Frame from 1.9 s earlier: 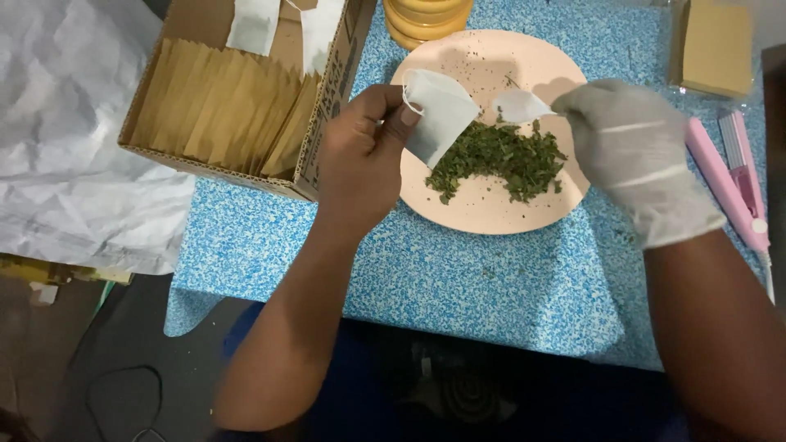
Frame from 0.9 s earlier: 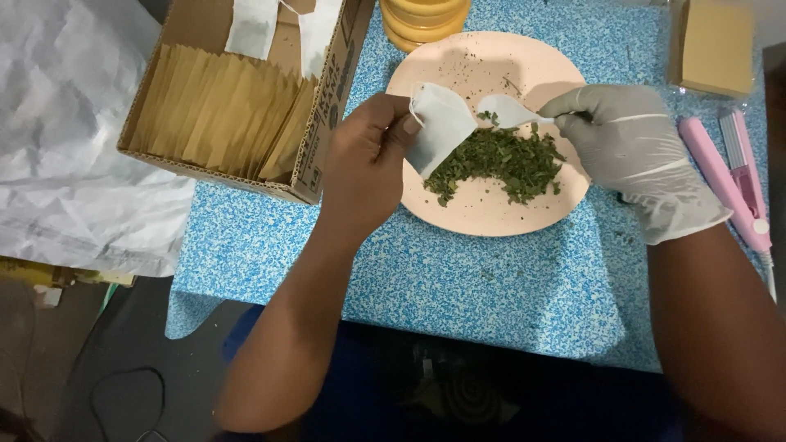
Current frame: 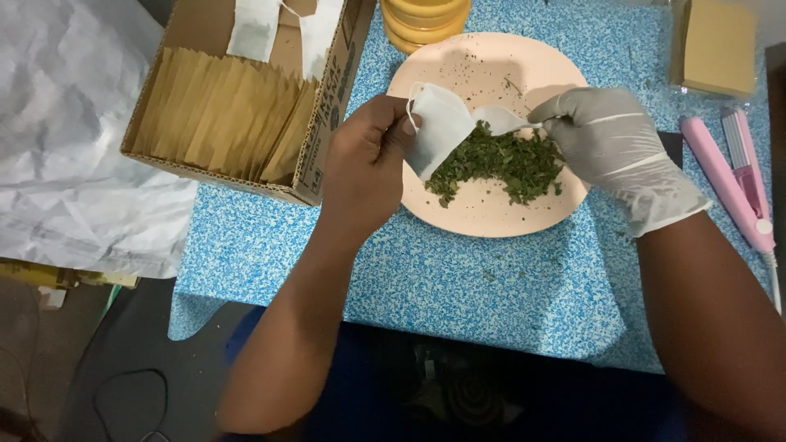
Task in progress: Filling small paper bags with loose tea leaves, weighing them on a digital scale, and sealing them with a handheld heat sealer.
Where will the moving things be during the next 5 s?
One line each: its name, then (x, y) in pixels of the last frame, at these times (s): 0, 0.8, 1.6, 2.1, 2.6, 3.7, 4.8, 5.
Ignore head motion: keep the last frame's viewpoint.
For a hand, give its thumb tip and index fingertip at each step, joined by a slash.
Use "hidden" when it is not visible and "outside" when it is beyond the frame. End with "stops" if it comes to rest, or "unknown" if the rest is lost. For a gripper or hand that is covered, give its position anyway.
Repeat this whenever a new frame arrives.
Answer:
white tea bag with string: (438, 128) (454, 141) (465, 147) (462, 136) (458, 135) (488, 159) stops
white plastic spoon: (508, 120) (526, 101) (513, 105) (512, 84) (507, 114) (520, 128) stops
left hand: (410, 119)/(414, 126) (427, 128)/(437, 140) (439, 134)/(444, 149) (434, 131)/(446, 135) (426, 131)/(431, 136) (443, 134)/(457, 110) (438, 119)/(440, 82) (460, 137)/(450, 97)
right hand: (554, 118)/(529, 121) (585, 105)/(569, 98) (573, 115)/(556, 97) (579, 88)/(562, 95) (536, 120)/(528, 110) (502, 180)/(505, 161) (503, 188)/(502, 166) (499, 191)/(499, 167)

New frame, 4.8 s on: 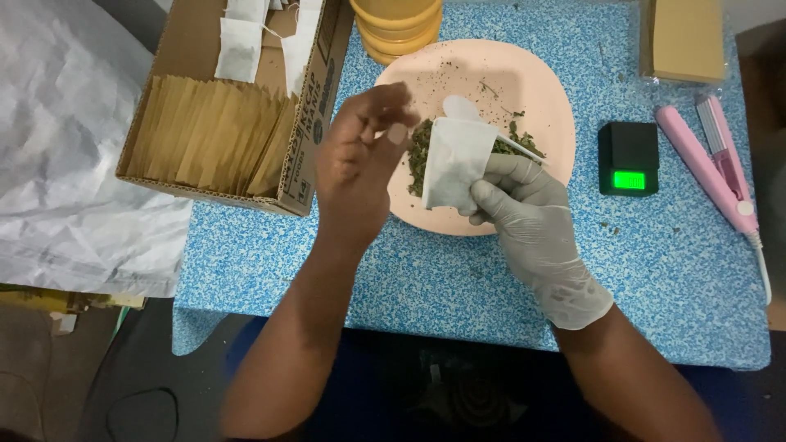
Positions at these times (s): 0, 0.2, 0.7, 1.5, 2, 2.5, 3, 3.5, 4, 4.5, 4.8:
white tea bag with string: (458, 163) (456, 166) (457, 168) (731, 101) (674, 124) (654, 134) stops
left hand: (402, 127)/(401, 93) (429, 142)/(417, 106) (439, 153)/(431, 113) (475, 172)/(469, 130) (471, 176)/(466, 137) stops
right hand: (477, 189)/(475, 168) (474, 192)/(473, 169) (476, 189)/(477, 168) (724, 134)/(749, 104) (685, 146)/(701, 124) (679, 145)/(683, 131) (734, 140)/(727, 135) (737, 141)/(729, 134) (740, 139)/(731, 129) (737, 142)/(727, 132) (693, 135)/(693, 132)

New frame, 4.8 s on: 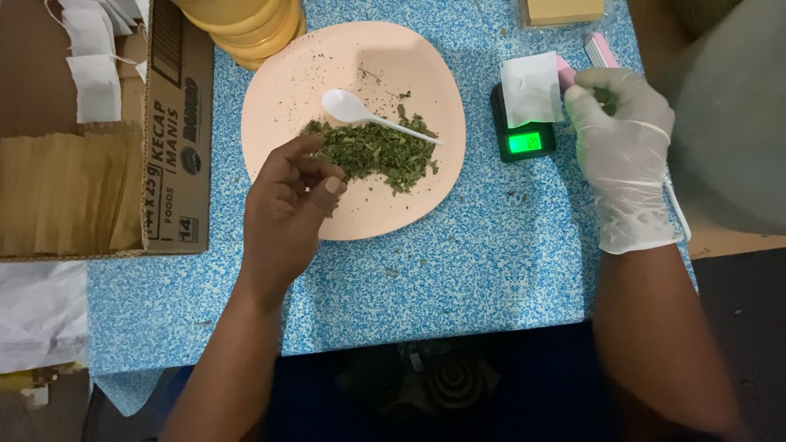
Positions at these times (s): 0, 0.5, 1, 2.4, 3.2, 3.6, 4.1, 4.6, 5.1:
white tea bag with string: (531, 88) (530, 90) (518, 78) (386, 170) (375, 202) (361, 215) (349, 204) (335, 192) (333, 193)
left hand: (335, 180)/(324, 141) (335, 179)/(324, 140) (344, 181)/(338, 143) (367, 198)/(385, 201) (341, 206)/(288, 136) (370, 207)/(344, 167) (354, 196)/(338, 168) (343, 186)/(325, 159) (341, 187)/(323, 159)
right hand: (568, 82)/(569, 79) (567, 95)/(564, 77) (552, 93)/(564, 58) (423, 185)/(434, 154) (409, 209)/(405, 181) (398, 226)/(399, 195) (411, 197)/(409, 164) (576, 135)/(550, 100) (570, 138)/(545, 109)

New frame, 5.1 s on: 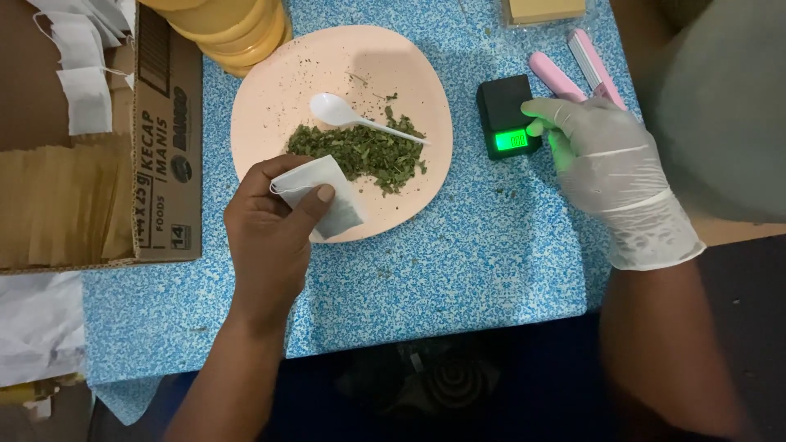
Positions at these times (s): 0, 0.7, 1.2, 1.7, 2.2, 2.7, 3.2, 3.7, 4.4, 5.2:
white tea bag with string: (319, 196) (322, 198) (325, 198) (339, 202) (356, 206) (459, 107) (512, 82) (508, 89) stops
left hand: (327, 190)/(308, 163) (328, 190)/(311, 163) (332, 192)/(314, 165) (347, 194)/(330, 170) (364, 196)/(342, 169) (355, 197)/(318, 144) (346, 193)/(318, 144) stops
right hand: (555, 135)/(529, 107) (564, 128)/(534, 86) (556, 122)/(524, 91) (469, 156)/(454, 120) (389, 228)/(387, 184) (485, 135)/(488, 87) (538, 98)/(550, 59) (561, 86)/(564, 61) (579, 77)/(582, 53) (578, 76)/(581, 53)

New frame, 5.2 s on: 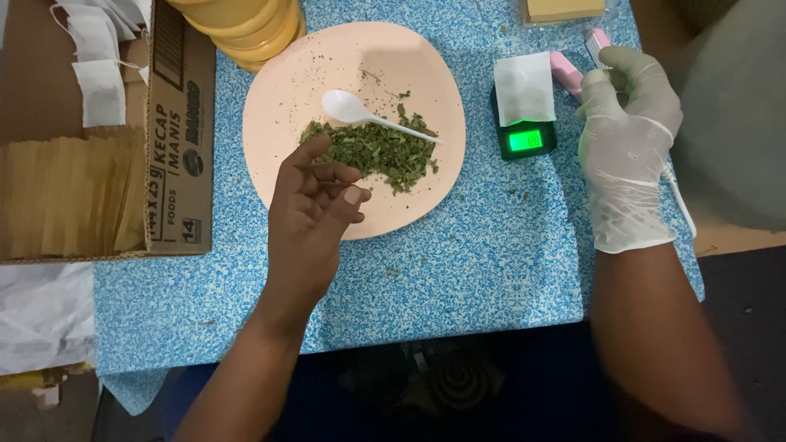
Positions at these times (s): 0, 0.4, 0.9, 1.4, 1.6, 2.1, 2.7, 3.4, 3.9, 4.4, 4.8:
white tea bag with string: (524, 88) (524, 88) (524, 88) (524, 88) (524, 88) (525, 88) (524, 89) (467, 90) (256, 152) (232, 155) (231, 155)
white plastic spoon: (371, 118) (371, 118) (371, 118) (371, 118) (371, 118) (371, 118) (371, 118) (371, 118) (371, 118) (374, 111) (371, 88)
left hand: (352, 190)/(328, 143) (352, 191)/(328, 142) (351, 189)/(328, 141) (349, 191)/(328, 142) (351, 189)/(328, 141) (351, 189)/(326, 140) (349, 189)/(326, 142) (308, 173)/(291, 129) (252, 160)/(248, 131) (216, 157)/(223, 142) (210, 159)/(196, 190)
right hand: (596, 76)/(600, 52) (596, 78)/(594, 57) (594, 77)/(590, 56) (572, 78)/(580, 63) (563, 68)/(577, 64) (562, 90)/(564, 75) (549, 94)/(553, 74) (512, 98)/(504, 67) (330, 145)/(314, 104) (389, 119)/(392, 125) (392, 75)/(397, 83)

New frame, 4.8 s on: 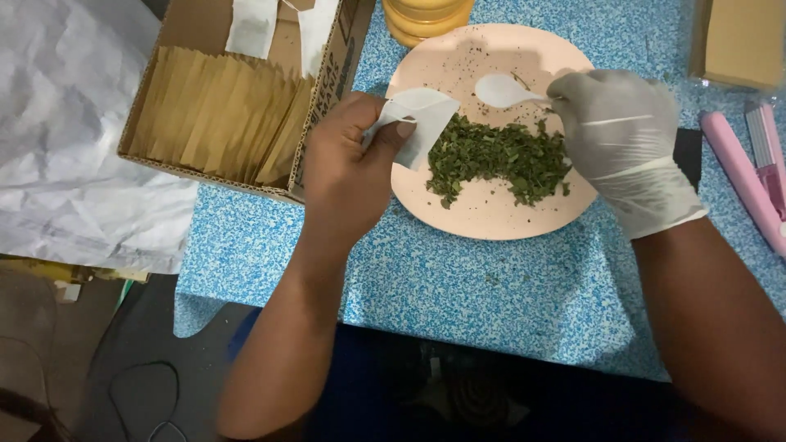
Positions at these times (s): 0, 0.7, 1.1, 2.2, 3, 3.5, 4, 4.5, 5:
white tea bag with string: (418, 124) (422, 126) (425, 130) (441, 145) (470, 166) (465, 148) (460, 157) (461, 146) (457, 129)
white plastic spoon: (513, 93) (506, 110) (512, 105) (530, 112) (519, 116) (508, 112) (512, 128) (536, 78) (516, 108)
left hand: (404, 123)/(382, 149) (406, 123)/(375, 152) (408, 128)/(382, 154) (421, 142)/(393, 164) (452, 157)/(433, 174) (461, 170)/(468, 121) (460, 180)/(471, 129) (458, 177)/(467, 136) (462, 161)/(449, 106)
right hand: (564, 89)/(557, 97) (556, 91)/(540, 93) (564, 96)/(550, 92) (580, 107)/(565, 102) (595, 102)/(580, 92) (618, 93)/(575, 93) (590, 135)/(594, 122) (611, 71)/(612, 60) (554, 111)/(550, 110)

